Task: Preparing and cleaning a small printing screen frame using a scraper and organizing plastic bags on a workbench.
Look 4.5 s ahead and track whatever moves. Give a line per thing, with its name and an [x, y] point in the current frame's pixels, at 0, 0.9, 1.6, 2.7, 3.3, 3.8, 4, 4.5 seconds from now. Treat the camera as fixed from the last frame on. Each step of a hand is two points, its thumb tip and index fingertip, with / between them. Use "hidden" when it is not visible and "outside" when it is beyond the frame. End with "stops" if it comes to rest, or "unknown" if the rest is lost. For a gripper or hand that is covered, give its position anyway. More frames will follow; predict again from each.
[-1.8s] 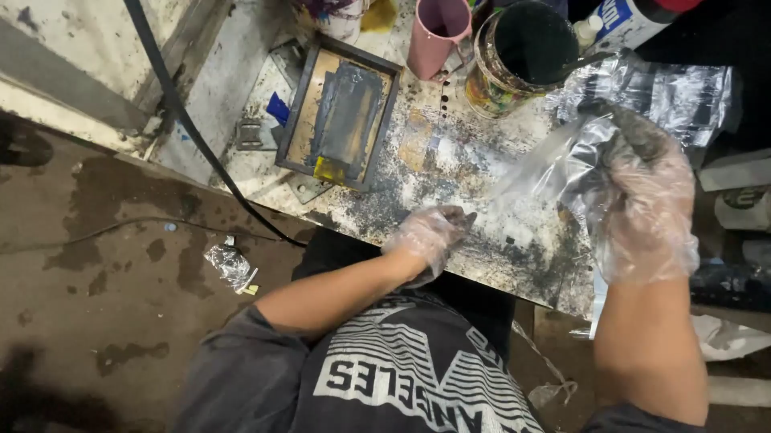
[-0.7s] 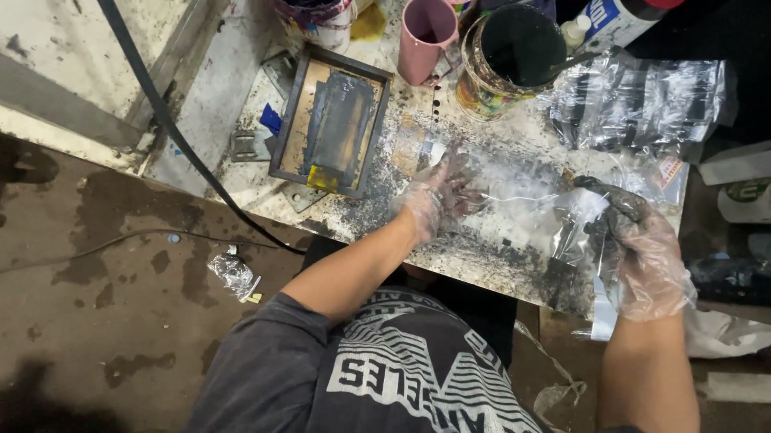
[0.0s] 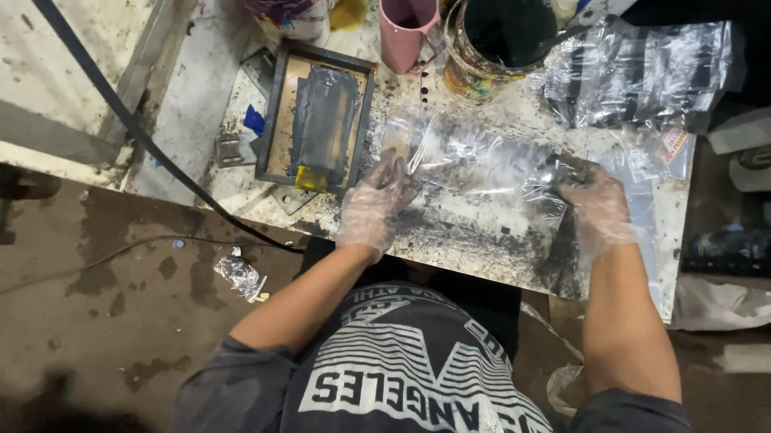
left hand: [376, 183]/[395, 155] [391, 205]/[390, 175] [398, 203]/[385, 179] [435, 228]/[430, 184] [423, 207]/[417, 176] [431, 208]/[415, 156] [423, 211]/[418, 173] [437, 203]/[412, 148]
right hand: [548, 181]/[569, 167] [577, 175]/[577, 161] [548, 192]/[563, 185] [489, 222]/[493, 194] [505, 213]/[531, 199] [503, 216]/[527, 193] [504, 205]/[525, 189] [506, 219]/[536, 202]

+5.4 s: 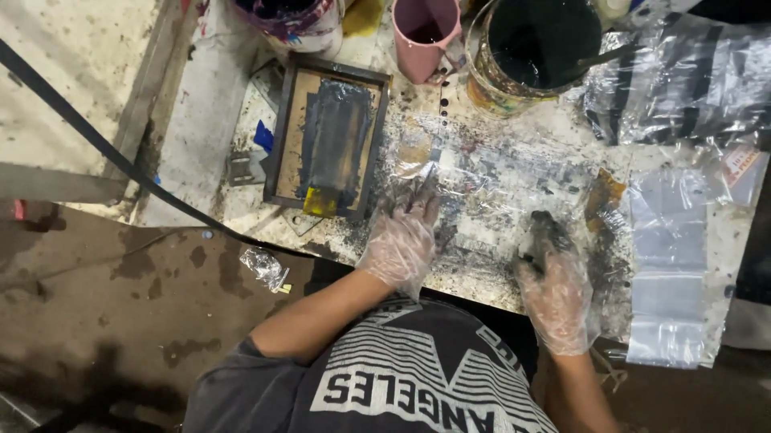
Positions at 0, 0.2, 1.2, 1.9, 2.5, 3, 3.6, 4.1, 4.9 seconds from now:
clear plastic bag: [488, 183] [491, 180] [490, 183] [483, 213] [481, 206] [483, 202] [464, 194] stops
small wooden printing screen frame: [328, 137] [328, 137] [328, 137] [328, 137] [335, 137] [343, 136] [458, 212] [528, 213] [532, 218]
small yellow scraper: [320, 201] [320, 201] [320, 201] [324, 199] [327, 198] [335, 197] [429, 273] [507, 267] [515, 276]
left hand: [384, 202]/[417, 193] [391, 221]/[424, 201] [410, 234]/[421, 207] [385, 229]/[347, 173] [289, 199]/[279, 207] [279, 186]/[278, 190] [368, 244]/[367, 253] [462, 254]/[452, 258] [465, 265]/[454, 267]
right hand: [533, 252]/[522, 254] [526, 262]/[550, 244] [531, 245]/[533, 243] [614, 253]/[603, 249] [494, 262]/[511, 253] [486, 255]/[489, 233] [521, 294]/[517, 286] [558, 297]/[560, 316] [558, 287]/[565, 290]

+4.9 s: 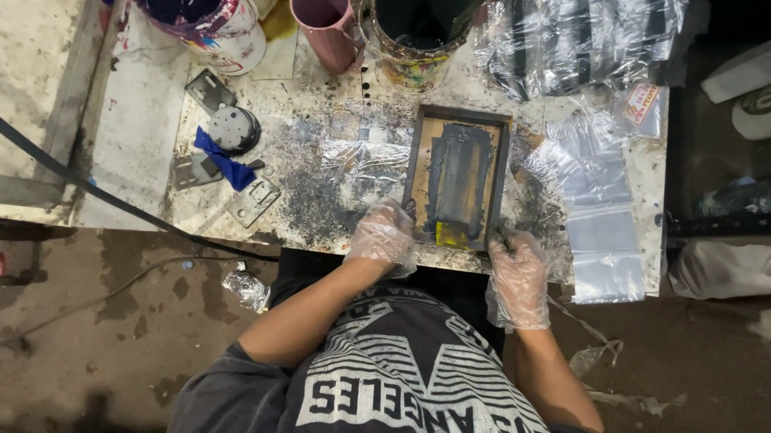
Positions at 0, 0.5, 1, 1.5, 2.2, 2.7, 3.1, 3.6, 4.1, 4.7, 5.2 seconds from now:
small yellow scraper: [452, 233] [452, 235] [461, 237] [480, 229] [449, 225] [448, 232] [450, 232] [443, 235] stops
left hand: [406, 232]/[398, 238] [407, 227]/[399, 233] [413, 220]/[412, 223] [378, 212]/[382, 209] [398, 230]/[393, 240] [390, 239]/[380, 236] [399, 231]/[392, 237] [307, 215]/[303, 205] [221, 226]/[220, 227] [238, 230]/[224, 217] [230, 210]/[232, 207]
right hand: [487, 233]/[493, 235] [488, 238]/[496, 237] [508, 241]/[512, 240] [514, 234]/[517, 232] [481, 237]/[496, 247] [477, 247]/[489, 253] [491, 245]/[496, 256] [510, 226]/[510, 235] [504, 224]/[504, 222] [502, 221]/[498, 224] [500, 221]/[497, 224]

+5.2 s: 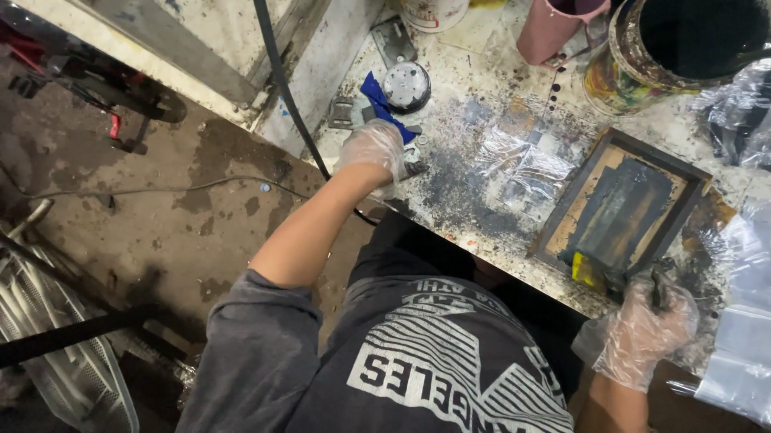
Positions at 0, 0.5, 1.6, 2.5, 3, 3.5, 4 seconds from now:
flat metal hinge plate: [408, 158] [413, 159] hidden [423, 166] [491, 175] [529, 192] hidden
left hand: [375, 162]/[377, 159] [387, 179]/[376, 149] [394, 182]/[393, 183] [409, 174]/[415, 175] [486, 169]/[474, 166] [546, 187]/[534, 187] [708, 372]/[706, 392]
right hand: [655, 278]/[650, 280] [653, 281]/[658, 279] [665, 277]/[669, 274] [661, 283]/[665, 280] [664, 261]/[668, 263] [659, 240]/[668, 236] [668, 175]/[677, 181]

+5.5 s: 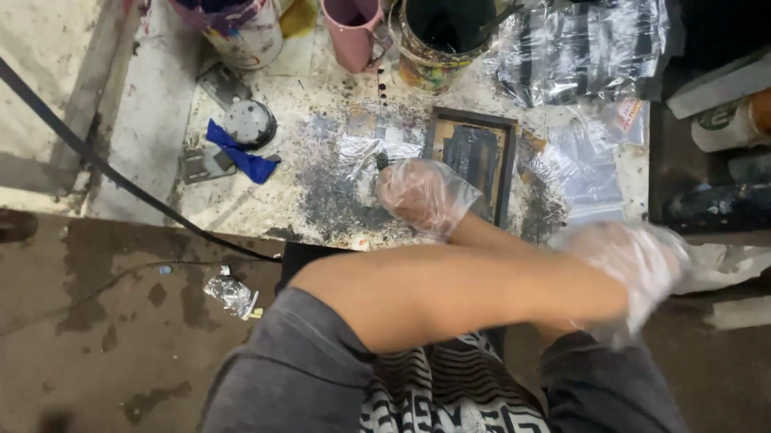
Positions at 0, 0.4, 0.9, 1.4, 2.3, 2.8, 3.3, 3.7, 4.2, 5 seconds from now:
left hand: [628, 293]/[626, 301] [634, 329]/[637, 333] [666, 316]/[679, 312] [629, 288]/[659, 286] [680, 303]/[688, 302] [671, 299]/[671, 289] [222, 144]/[224, 138] [213, 200]/[201, 184] [255, 140]/[208, 145] [331, 155]/[347, 139]
right hand: [397, 171]/[378, 180] [387, 185]/[393, 190] [396, 187]/[385, 187] [400, 186]/[392, 187] [386, 172]/[382, 194] [387, 170]/[365, 203] [468, 177]/[468, 181] [487, 178]/[488, 173] [480, 203]/[485, 198] [484, 230]/[492, 224]

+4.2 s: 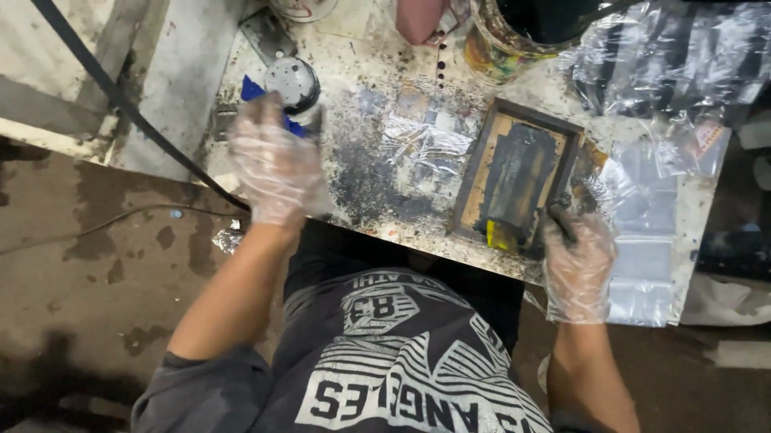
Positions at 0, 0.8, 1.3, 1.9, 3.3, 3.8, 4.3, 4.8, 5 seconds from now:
paint-stained bucket of black ink: [528, 28] [528, 28] [528, 28] outside [554, 39] [549, 34] [550, 61] [534, 81] [532, 82]
ink-covered stirring stick: [608, 10] [608, 10] [608, 10] [608, 10] [605, 41] [586, 60] [585, 80] [561, 94] [581, 100]
left hand: [315, 108]/[263, 105] [392, 138]/[417, 125] [393, 134]/[415, 117] [472, 94]/[476, 75] [486, 78]/[474, 92] [470, 94]/[461, 87] [487, 80]/[478, 107] [460, 99]/[461, 114] [460, 110]/[461, 122]
right hand: [540, 216]/[547, 212] [539, 247]/[550, 243] [550, 232]/[558, 224] [585, 196]/[587, 195] [612, 30]/[610, 28] [603, 39]/[615, 68] [625, 62]/[634, 76] [605, 86]/[596, 104] [595, 102]/[604, 114]

